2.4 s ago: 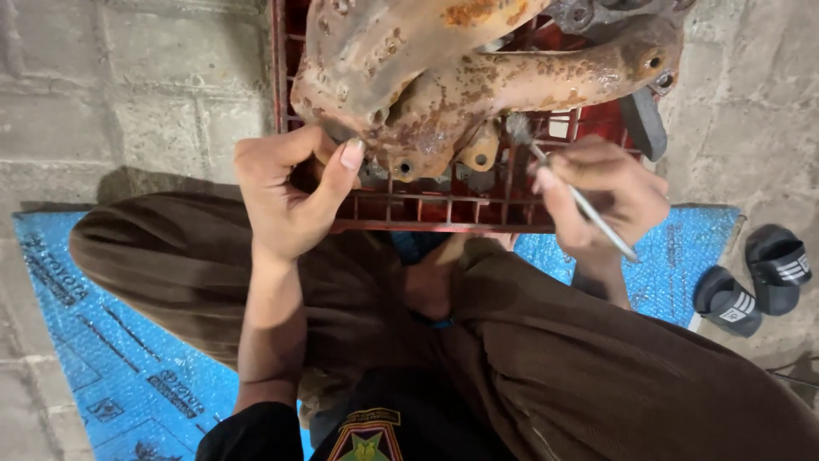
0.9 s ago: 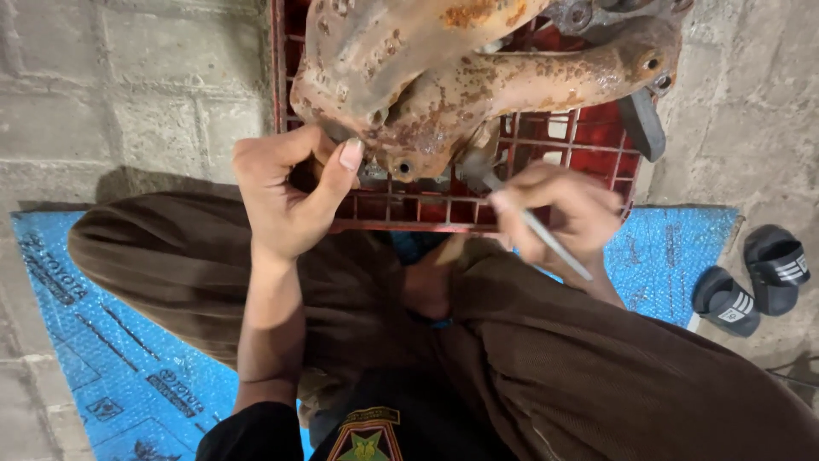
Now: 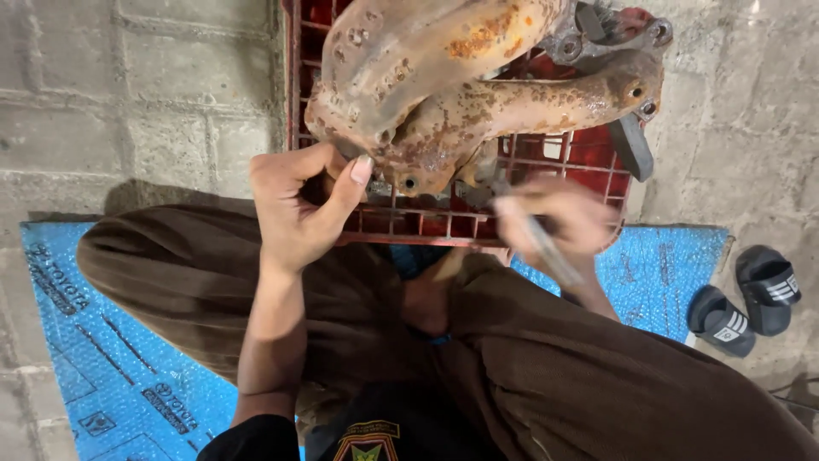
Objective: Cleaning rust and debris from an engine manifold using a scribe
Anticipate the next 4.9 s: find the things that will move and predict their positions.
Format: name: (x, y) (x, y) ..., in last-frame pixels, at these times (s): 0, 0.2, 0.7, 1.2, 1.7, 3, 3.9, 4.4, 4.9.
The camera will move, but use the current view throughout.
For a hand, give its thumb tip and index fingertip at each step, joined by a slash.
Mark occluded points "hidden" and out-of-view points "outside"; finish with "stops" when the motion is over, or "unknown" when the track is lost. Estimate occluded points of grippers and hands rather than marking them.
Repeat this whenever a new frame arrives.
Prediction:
small metal-handled wire brush: (525, 230) (526, 236) (543, 227) (541, 231) (527, 239) (505, 236) (510, 238) (504, 234) (501, 237)
right hand: (506, 205)/(519, 197) (503, 215)/(509, 215) (517, 204)/(524, 206) (514, 214)/(520, 211) (503, 223)/(509, 223) (482, 203)/(486, 213) (496, 209)/(500, 227) (487, 206)/(491, 215) (477, 205)/(483, 218)

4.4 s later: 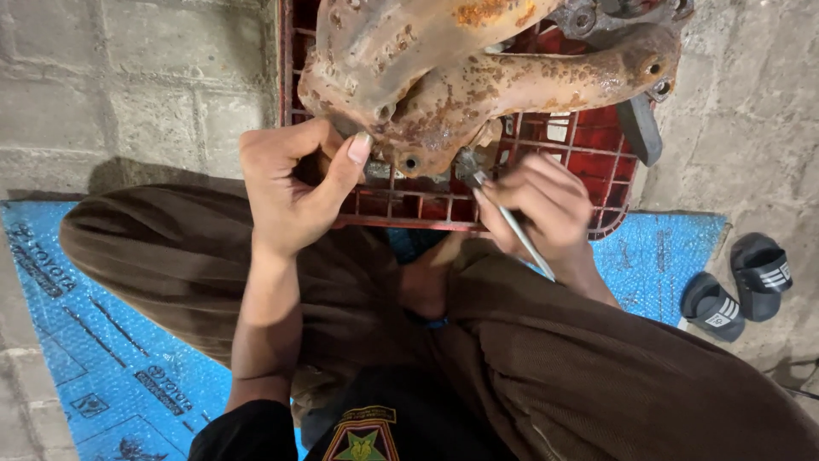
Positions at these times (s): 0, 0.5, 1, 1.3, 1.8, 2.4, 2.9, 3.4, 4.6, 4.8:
small metal-handled wire brush: (505, 218) (503, 220) (499, 225) (504, 229) (515, 232) (525, 221) (511, 210) (509, 205) (518, 212) (537, 205)
right hand: (489, 188)/(492, 198) (477, 187)/(483, 201) (474, 197)/(484, 212) (480, 209)/(483, 214) (486, 207)/(488, 213) (503, 213)/(511, 183) (494, 199)/(502, 208) (501, 200)/(506, 204) (500, 197)/(504, 196) (519, 192)/(522, 195)

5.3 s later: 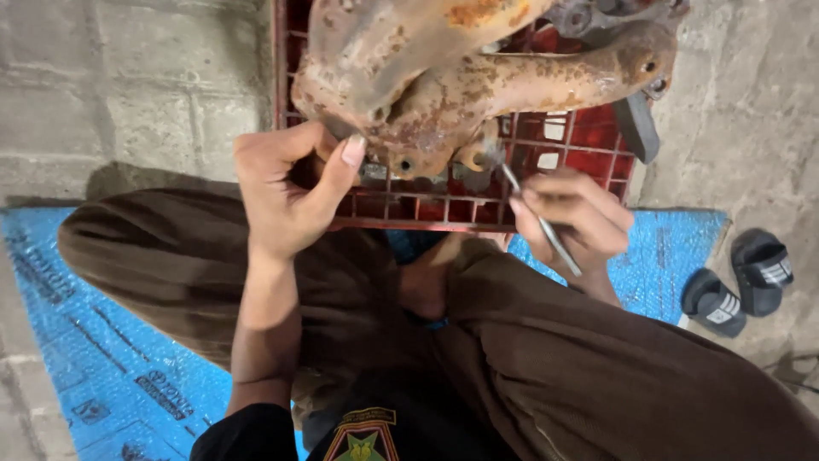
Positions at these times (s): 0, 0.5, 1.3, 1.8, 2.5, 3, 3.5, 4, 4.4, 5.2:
small metal-handled wire brush: (531, 207) (538, 207) (525, 210) (554, 201) (526, 197) (532, 207) (536, 200) (518, 208) (536, 204) (546, 192)
right hand: (513, 198)/(522, 199) (523, 205)/(527, 203) (512, 201)/(512, 198) (541, 203)/(540, 191) (509, 178)/(516, 194) (505, 200)/(515, 200) (513, 187)/(525, 195) (496, 208)/(509, 206) (517, 207)/(522, 203) (526, 182)/(539, 190)

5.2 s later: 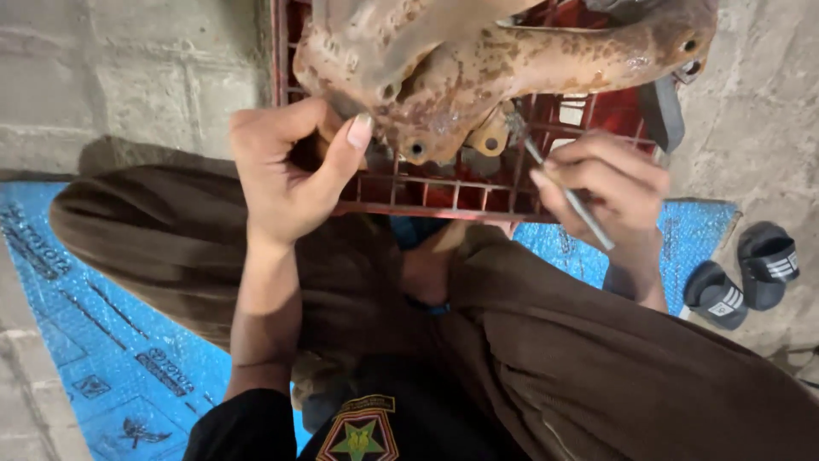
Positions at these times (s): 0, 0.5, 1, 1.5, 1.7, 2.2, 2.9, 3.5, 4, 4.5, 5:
small metal-handled wire brush: (558, 179) (557, 186) (560, 187) (585, 168) (536, 199) (552, 176) (557, 171) (580, 142) (532, 194) (569, 177) (576, 149)
right hand: (537, 168)/(550, 177) (535, 171)/(548, 181) (538, 174)/(549, 186) (562, 136)/(574, 148) (509, 198)/(511, 191) (525, 163)/(536, 167) (527, 155)/(536, 155) (551, 114)/(564, 134) (512, 174)/(518, 183) (548, 160)/(567, 149) (581, 162)/(607, 140)

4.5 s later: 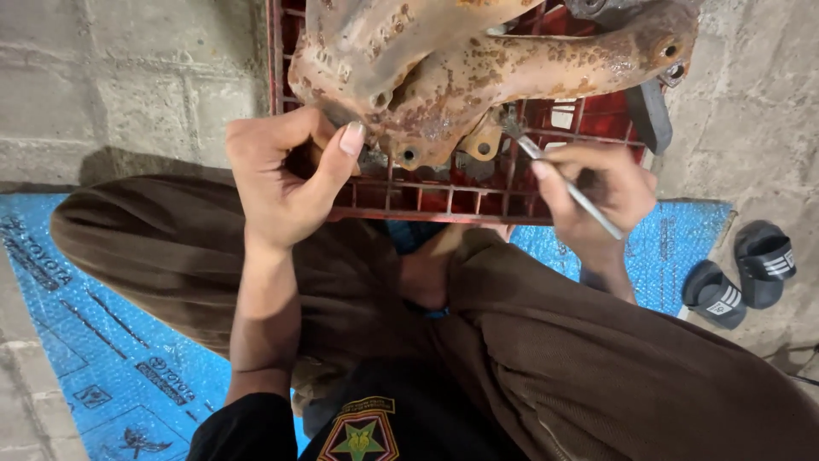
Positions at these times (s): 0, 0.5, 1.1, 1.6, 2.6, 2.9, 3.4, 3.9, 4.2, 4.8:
small metal-handled wire brush: (562, 179) (568, 152) (587, 144) (547, 172) (537, 183) (529, 192) (544, 180) (556, 175) (547, 177) (531, 190)
right hand: (542, 164)/(559, 152) (573, 165)/(597, 143) (580, 124)/(573, 124) (542, 166)/(540, 160) (525, 174)/(530, 195) (523, 193)/(516, 188) (537, 173)/(539, 177) (544, 169)/(546, 162) (535, 168)/(542, 168) (528, 186)/(523, 177)

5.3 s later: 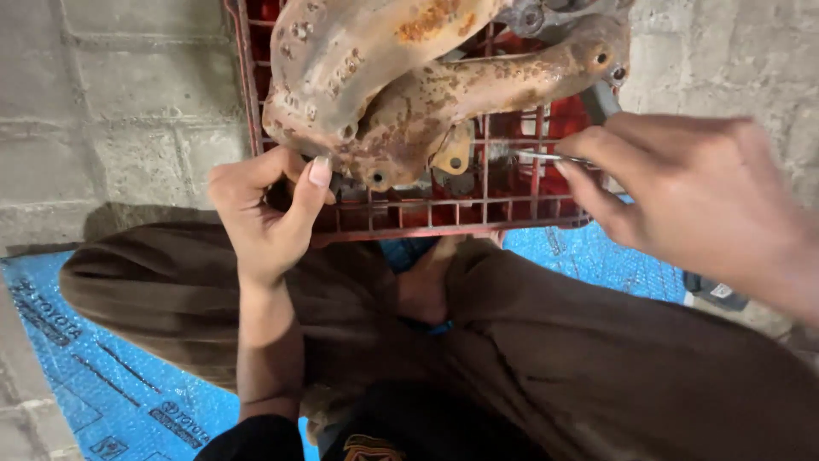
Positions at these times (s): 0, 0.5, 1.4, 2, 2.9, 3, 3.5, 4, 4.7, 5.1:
small metal-handled wire brush: (563, 158) (538, 154) (526, 167) (519, 177) (635, 74) (646, 64) (592, 68) (490, 136) (488, 122) (506, 105)
left hand: (322, 164)/(315, 200) (324, 156)/(316, 194) (333, 157)/(328, 196) (332, 160)/(326, 195) (331, 158)/(323, 197) (332, 155)/(321, 197) (337, 157)/(312, 199) (335, 171)/(322, 208) (336, 169)/(326, 205) (339, 166)/(327, 203)
right hand: (596, 150)/(593, 157) (544, 148)/(550, 149) (533, 158)/(514, 146) (534, 194)/(514, 174) (637, 87)/(631, 37) (628, 73)/(656, 22) (588, 70)/(584, 47) (473, 144)/(465, 123) (475, 124)/(459, 130) (504, 110)/(498, 91)

